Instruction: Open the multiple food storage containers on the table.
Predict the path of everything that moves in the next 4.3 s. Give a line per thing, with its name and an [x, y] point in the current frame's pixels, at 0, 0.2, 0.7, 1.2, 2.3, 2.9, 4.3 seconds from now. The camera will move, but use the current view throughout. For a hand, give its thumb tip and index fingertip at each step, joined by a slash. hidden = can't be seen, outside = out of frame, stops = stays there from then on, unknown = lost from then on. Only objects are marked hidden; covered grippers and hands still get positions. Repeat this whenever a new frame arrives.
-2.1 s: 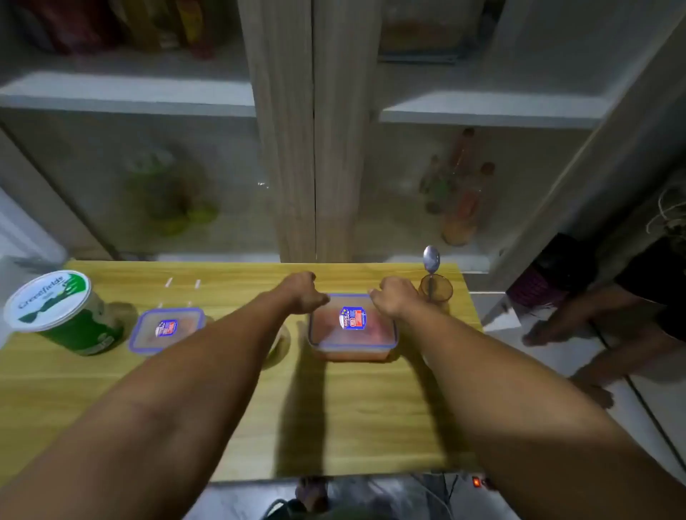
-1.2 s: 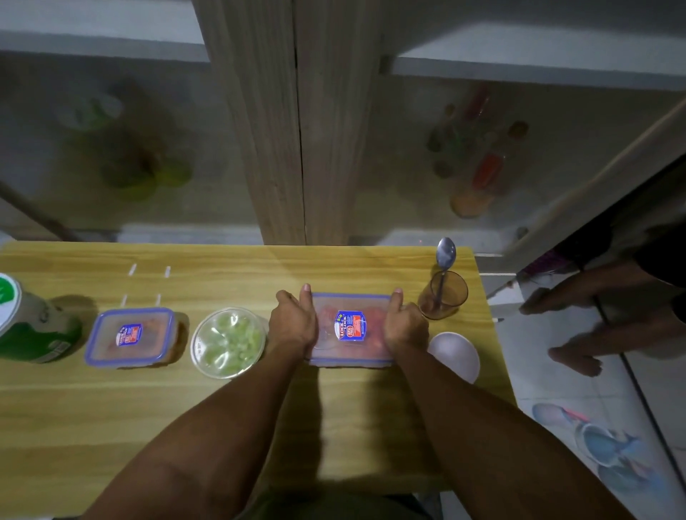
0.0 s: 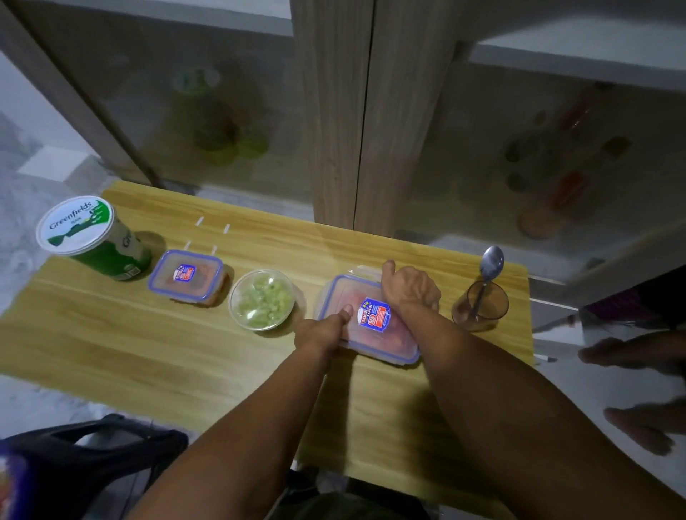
large rectangular blue-rimmed lid: [373, 317] [371, 317] [373, 317] [374, 315] [345, 416] [346, 407] [346, 407]
left hand: [355, 302]/[328, 324] [353, 301]/[331, 325] [353, 300]/[324, 325] [353, 302]/[327, 296] [302, 394]/[285, 404] [326, 370]/[330, 336] [241, 274]/[240, 284]
right hand: [394, 259]/[400, 286] [393, 256]/[399, 284] [395, 254]/[402, 279] [417, 305]/[434, 312] [396, 414]/[413, 404] [400, 368]/[393, 359] [274, 280]/[290, 282]

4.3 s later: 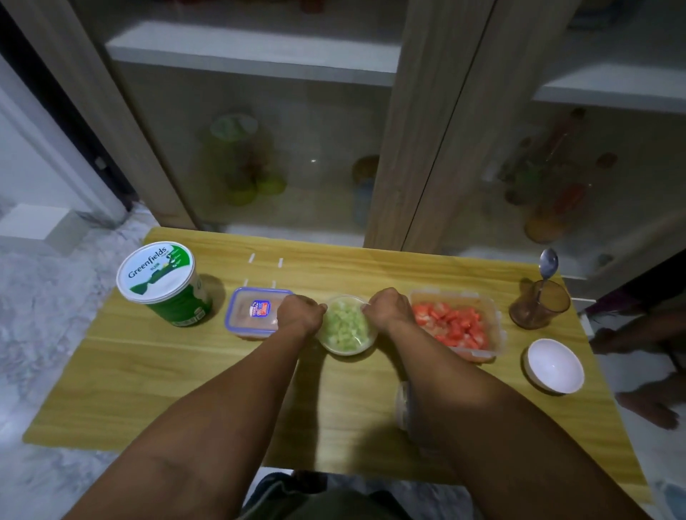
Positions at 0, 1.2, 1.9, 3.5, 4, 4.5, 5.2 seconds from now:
round clear plastic lid: [346, 324] [346, 347] [349, 414] hidden hidden hidden hidden
left hand: [326, 301]/[322, 312] [325, 326]/[312, 325] [322, 404]/[325, 407] [236, 308]/[237, 311] unknown
right hand: [359, 303]/[369, 304] [369, 321]/[362, 323] [384, 405]/[372, 401] [288, 306]/[289, 307] [280, 310]/[284, 308] [284, 296]/[280, 304] [278, 282]/[282, 294]

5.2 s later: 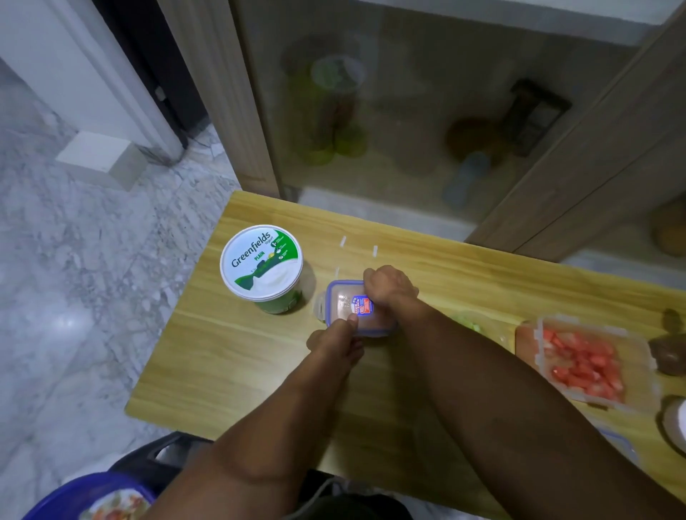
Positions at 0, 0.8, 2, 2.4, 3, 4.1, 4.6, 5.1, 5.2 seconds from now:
small rectangular blue-rimmed lid: [359, 307] [355, 306] [348, 379] [348, 406] stops
white and green Greenfields yogurt lid: [262, 262] [262, 262] [262, 262] [262, 262] [262, 262] [270, 256] [268, 254] [253, 271] [251, 287]
left hand: [356, 319]/[346, 331] [354, 309]/[340, 331] [311, 378]/[290, 365] [327, 414]/[286, 387] [293, 384]/[271, 370] [250, 228]/[254, 230] [246, 223]/[246, 224] [224, 238]/[220, 246] [217, 254]/[205, 265]
right hand: [374, 275]/[374, 288] [360, 257]/[370, 273] [384, 394]/[393, 391] [398, 434]/[399, 405] [370, 396]/[372, 366] [279, 233]/[278, 233] [278, 230]/[278, 225] [265, 241]/[264, 234] [263, 262]/[265, 256]

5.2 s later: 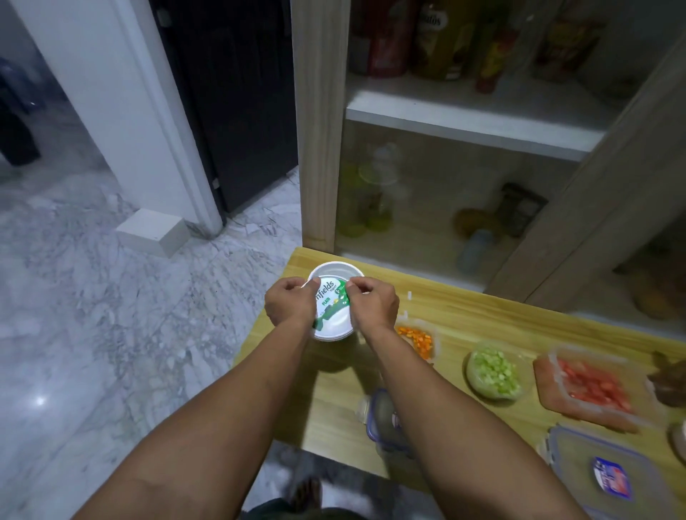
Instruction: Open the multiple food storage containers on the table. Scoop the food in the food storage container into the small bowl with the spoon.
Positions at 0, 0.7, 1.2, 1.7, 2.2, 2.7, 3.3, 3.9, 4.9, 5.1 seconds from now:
white and green Greenfields yogurt lid: [332, 307] [331, 409] [312, 393] stops
small white bowl: [680, 440] [680, 440] [680, 440] [680, 440] [680, 440] [680, 440] [680, 440] outside [656, 400] [643, 393]
left hand: [320, 275]/[309, 283] [309, 401]/[301, 387] [296, 380]/[286, 376] [320, 369]/[320, 364] [444, 394]/[436, 398] [584, 445]/[575, 452] outside outside/[685, 453] outside [678, 372]/[685, 386]
right hand: [350, 283]/[349, 281] [370, 404]/[360, 394] [345, 408]/[336, 397] [373, 398]/[367, 388] [488, 430]/[478, 429] [644, 491]/[627, 489] outside outside outside outside

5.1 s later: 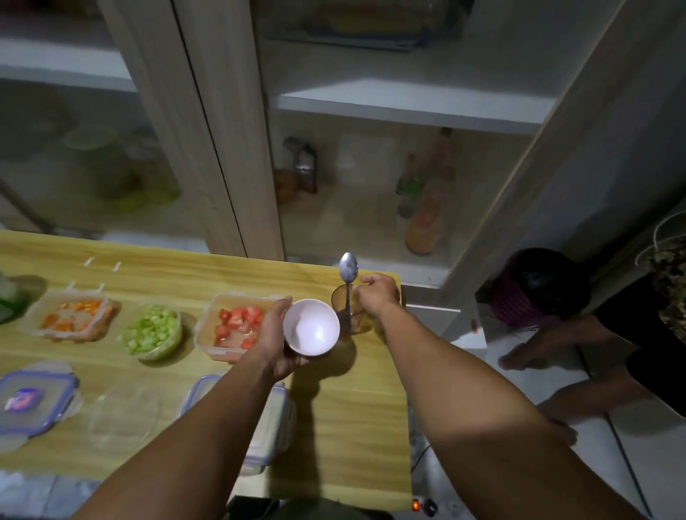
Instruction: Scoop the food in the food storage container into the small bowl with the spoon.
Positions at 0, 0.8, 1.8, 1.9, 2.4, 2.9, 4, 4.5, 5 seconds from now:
small white bowl: [311, 327] [264, 317] [183, 355] [181, 354] [180, 348] [181, 349] [160, 352] [169, 346] [139, 364]
metal spoon: [348, 282] [318, 255] [254, 322] [252, 325] [239, 328] [240, 331] [236, 323] [185, 325] [156, 315]
left hand: [293, 301]/[311, 314] [245, 300]/[270, 310] [150, 345]/[181, 344] [147, 345]/[177, 344] [147, 337]/[178, 338] [148, 338]/[178, 337] [126, 345]/[154, 343] [118, 334]/[171, 336] [97, 368]/[137, 361]
right hand: [351, 289]/[355, 280] [316, 252]/[315, 252] [256, 305]/[262, 292] [249, 314]/[260, 299] [236, 324]/[248, 308] [248, 323]/[251, 326] [259, 322]/[251, 324] [202, 314]/[201, 317] [194, 312]/[185, 319]

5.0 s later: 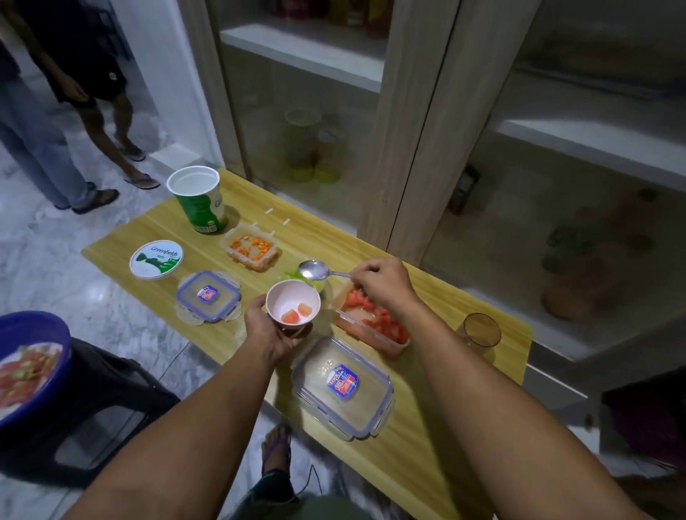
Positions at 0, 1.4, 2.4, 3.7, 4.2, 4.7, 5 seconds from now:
small white bowl: [293, 303] [256, 274] [256, 277] [241, 261] [211, 253] [221, 251] [223, 254]
metal spoon: [330, 272] [310, 259] [317, 277] [249, 232] [265, 221] [260, 236] [267, 244]
left hand: [272, 293]/[294, 301] [237, 253]/[261, 271] [239, 258]/[259, 273] [215, 241]/[246, 256] [189, 238]/[216, 251] [199, 236]/[229, 250] [200, 238]/[232, 253]
right hand: [358, 281]/[349, 284] [315, 252]/[314, 256] [333, 268]/[333, 274] [267, 225]/[263, 224] [278, 215]/[272, 214] [270, 222]/[268, 227] [285, 236]/[281, 238]

